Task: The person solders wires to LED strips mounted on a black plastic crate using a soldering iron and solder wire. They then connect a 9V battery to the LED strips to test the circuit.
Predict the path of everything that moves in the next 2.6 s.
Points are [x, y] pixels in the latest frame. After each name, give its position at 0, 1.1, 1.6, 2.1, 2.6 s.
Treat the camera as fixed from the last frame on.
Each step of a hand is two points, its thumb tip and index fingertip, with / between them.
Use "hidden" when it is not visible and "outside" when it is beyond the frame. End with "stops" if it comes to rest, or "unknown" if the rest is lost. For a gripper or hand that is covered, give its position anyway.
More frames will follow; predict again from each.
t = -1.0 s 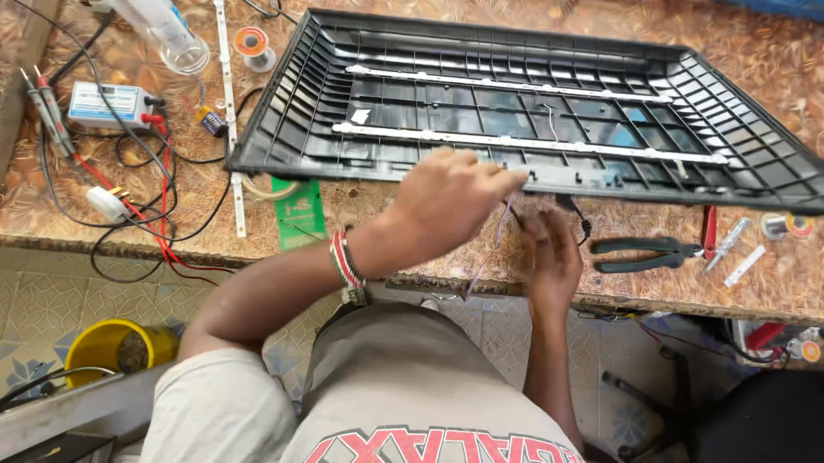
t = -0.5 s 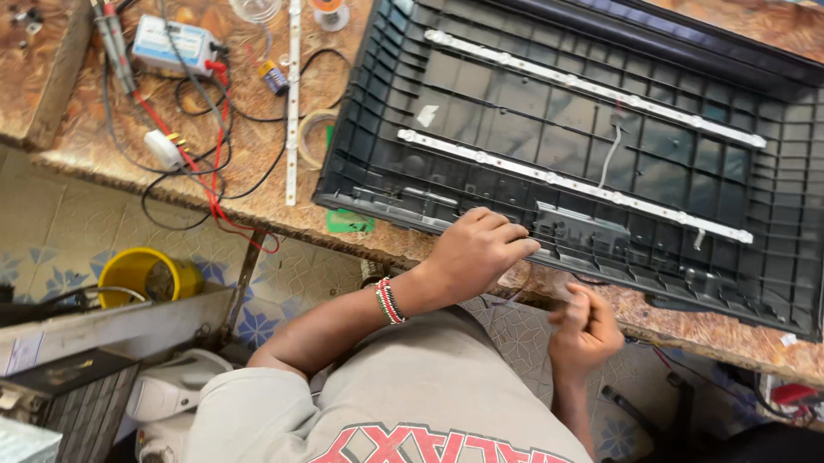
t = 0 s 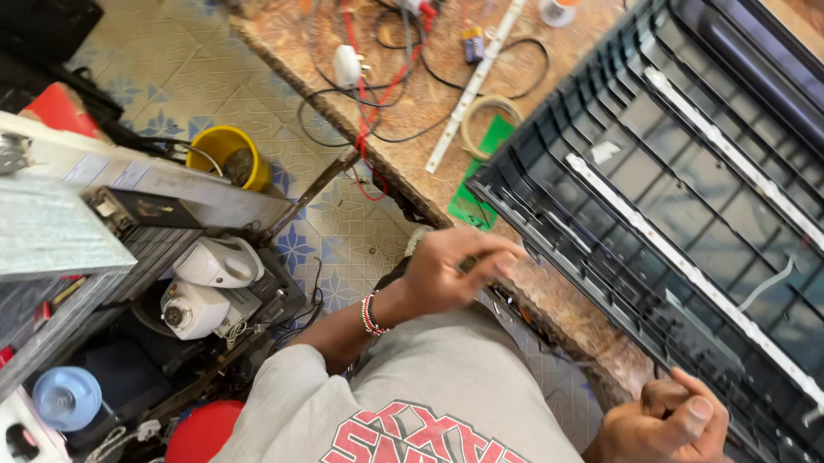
left hand: [509, 266]/[523, 262] [397, 8]/outside outside unknown
right hand: [707, 403]/[670, 383] [626, 311]/[605, 300] [605, 287]/[590, 289] [624, 284]/[611, 292] [585, 231]/[581, 244]

